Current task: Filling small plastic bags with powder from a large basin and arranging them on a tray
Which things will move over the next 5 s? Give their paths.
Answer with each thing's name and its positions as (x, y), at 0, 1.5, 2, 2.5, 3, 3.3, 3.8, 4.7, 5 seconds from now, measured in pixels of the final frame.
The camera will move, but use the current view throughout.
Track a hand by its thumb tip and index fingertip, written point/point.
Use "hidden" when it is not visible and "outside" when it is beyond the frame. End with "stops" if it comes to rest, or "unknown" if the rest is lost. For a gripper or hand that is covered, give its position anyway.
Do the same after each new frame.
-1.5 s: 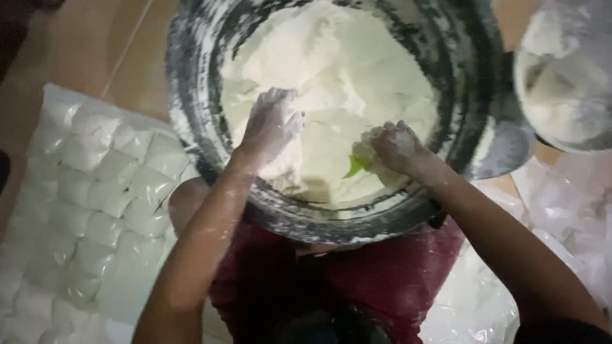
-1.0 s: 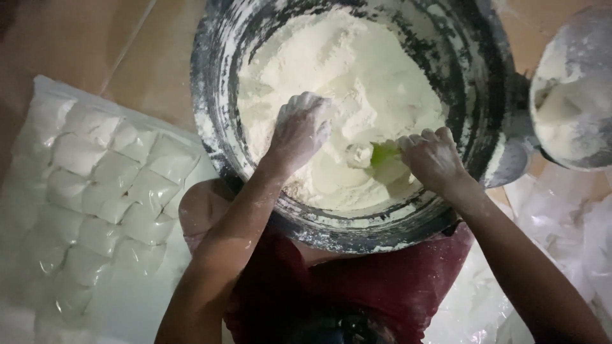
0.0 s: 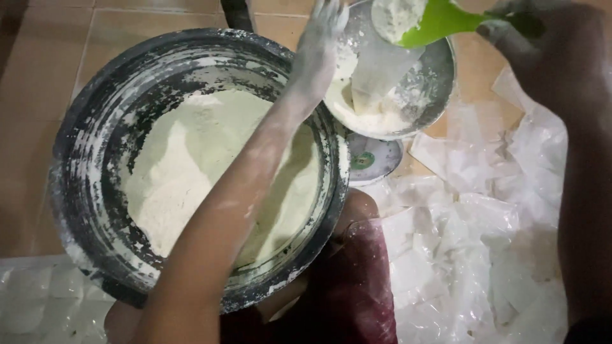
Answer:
green plastic scoop: (442, 19) (438, 18) (299, 170) (287, 186) (277, 199) stops
small clear plastic bag: (381, 67) (389, 56) (383, 57) (379, 79) (341, 54) (224, 134) (103, 334) outside hidden
left hand: (336, 23)/outside (327, 50)/(332, 48) (328, 71)/(329, 72) unknown
right hand: (489, 30)/(499, 16) (491, 12)/(509, 3) (374, 128)/(337, 154) (385, 75)/(393, 44) (367, 55)/(373, 45) (235, 132)/(242, 124) outside outside outside

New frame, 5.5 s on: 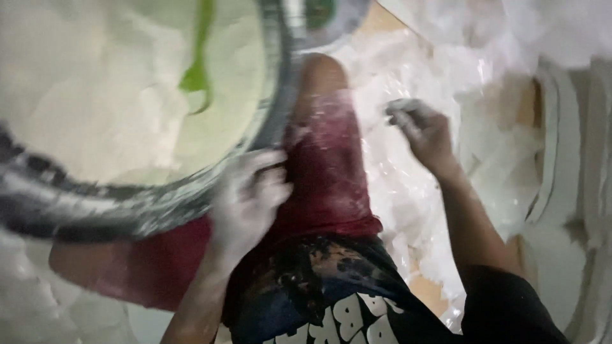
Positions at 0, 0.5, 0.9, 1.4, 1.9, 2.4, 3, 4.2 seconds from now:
green plastic scoop: (199, 59) (199, 59) (199, 59) (199, 59) (199, 59) (199, 59) (199, 59) (212, 89)
small clear plastic bag: hidden hidden (395, 138) (360, 123) (32, 54) (10, 45) (27, 41) (72, 92)
left hand: (275, 183)/(273, 160) (369, 120)/(359, 122) (383, 132)/(383, 116) (321, 129)/(316, 117) (24, 77)/(10, 72) outside outside (58, 72)/(72, 82)
right hand: (388, 120)/(386, 118) (385, 150)/(395, 140) (408, 134)/(408, 131) (371, 91)/(369, 91) (39, 55)/(21, 21) (13, 28)/(39, 32) (47, 19)/(82, 9) (216, 97)/(229, 81)

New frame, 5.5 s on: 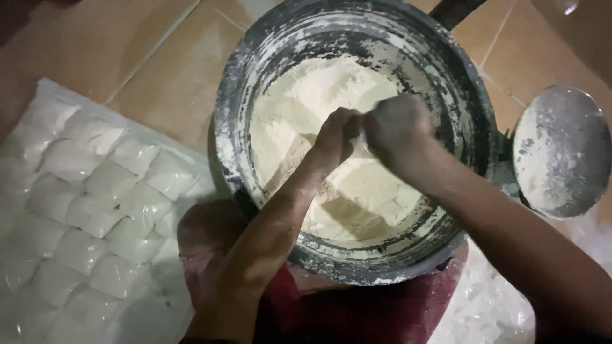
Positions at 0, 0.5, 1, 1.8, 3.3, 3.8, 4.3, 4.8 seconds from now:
green plastic scoop: hidden (352, 182) (389, 176) hidden (380, 186) (380, 186) (380, 186) (356, 189)
small clear plastic bag: (360, 143) (354, 138) (347, 145) (337, 158) (606, 161) (547, 158) stops
left hand: (357, 129)/(361, 122) (347, 120)/(346, 119) (338, 132)/(336, 134) (351, 111)/(344, 128) outside (576, 129)/(570, 133) (427, 125)/(426, 113) (322, 136)/(320, 118)
right hand: (380, 125)/(376, 129) (367, 188)/(370, 177) (398, 185)/(408, 178) (345, 129)/(355, 145) outside (598, 181)/(604, 171) (489, 181)/(497, 168) (378, 183)/(382, 183)

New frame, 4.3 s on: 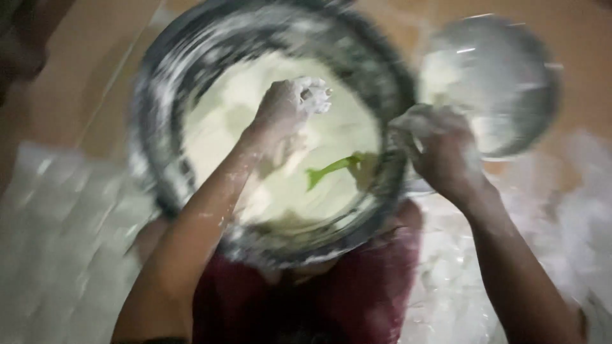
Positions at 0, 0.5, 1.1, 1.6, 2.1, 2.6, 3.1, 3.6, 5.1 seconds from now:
green plastic scoop: (330, 170) (330, 178) (319, 155) (490, 92) (544, 73) (530, 73) (394, 154) (311, 165) (311, 165)
small clear plastic bag: (464, 86) (464, 86) (464, 86) (464, 86) (483, 102) (484, 100) (483, 96) (466, 98) (225, 166)
left hand: (323, 102)/(325, 90) (253, 141)/(249, 124) (253, 119)/(247, 103) (364, 68)/(368, 39) (481, 23)/outside (487, 25)/(480, 1) (492, 5)/outside (465, 76)/(482, 59) (186, 187)/(194, 158)
right hand: (402, 139)/(403, 124) (348, 167)/(352, 166) (347, 161)/(351, 155) (541, 119)/(548, 110) (595, 95)/(611, 92) (596, 92)/outside (477, 166)/(477, 157) (459, 111)/(491, 85) (242, 203)/(232, 179)

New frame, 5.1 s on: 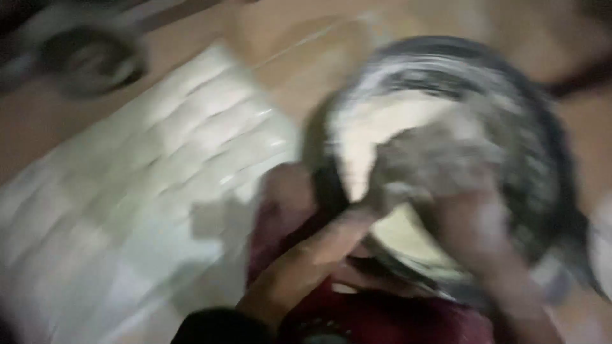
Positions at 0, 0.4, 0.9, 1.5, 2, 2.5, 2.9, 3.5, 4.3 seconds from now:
small clear plastic bag: (421, 162) (219, 211) (88, 287) hidden hidden hidden hidden hidden hidden
small clear plastic bag: hidden hidden hidden hidden hidden outside outside (508, 275) (381, 165)
left hand: (350, 157)/(361, 140) (203, 211)/(217, 176) (109, 277)/(110, 265) (167, 256)/(154, 246) outside outside outside (488, 269)/(478, 254) (376, 149)/(373, 147)
right hand: (426, 196)/(433, 175) (245, 210)/(234, 192) (191, 278)/(195, 264) (320, 269)/(313, 258) outside outside outside (541, 281)/(550, 279) (400, 171)/(404, 173)

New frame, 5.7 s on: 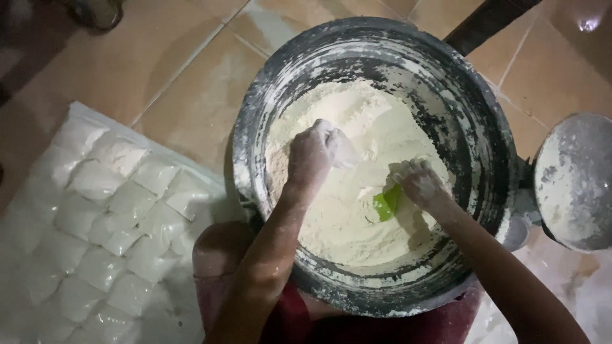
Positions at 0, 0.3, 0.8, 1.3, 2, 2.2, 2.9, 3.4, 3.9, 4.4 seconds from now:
green plastic scoop: (387, 201) (388, 176) (405, 176) (431, 176) hidden hidden (370, 169) (431, 197) (365, 180) (389, 193)
small clear plastic bag: (341, 150) (343, 150) (341, 154) (351, 172) (346, 172) (346, 173) (345, 175) (358, 176) (349, 177) (349, 168)
left hand: (336, 135)/(331, 137) (336, 136)/(328, 136) (340, 139)/(330, 140) (345, 154)/(337, 151) (347, 161)/(340, 162) (333, 144)/(327, 149) (343, 161)/(342, 157) (348, 171)/(348, 168) (351, 168)/(348, 168) (345, 165)/(345, 161)
right hand: (389, 181)/(401, 177) (424, 168)/(423, 174) (367, 149)/(373, 153) (438, 188)/(437, 180) (371, 164)/(372, 171) (350, 161)/(354, 168) (405, 157)/(406, 161) (451, 207)/(450, 201) (390, 174)/(393, 182) (419, 183)/(421, 179)

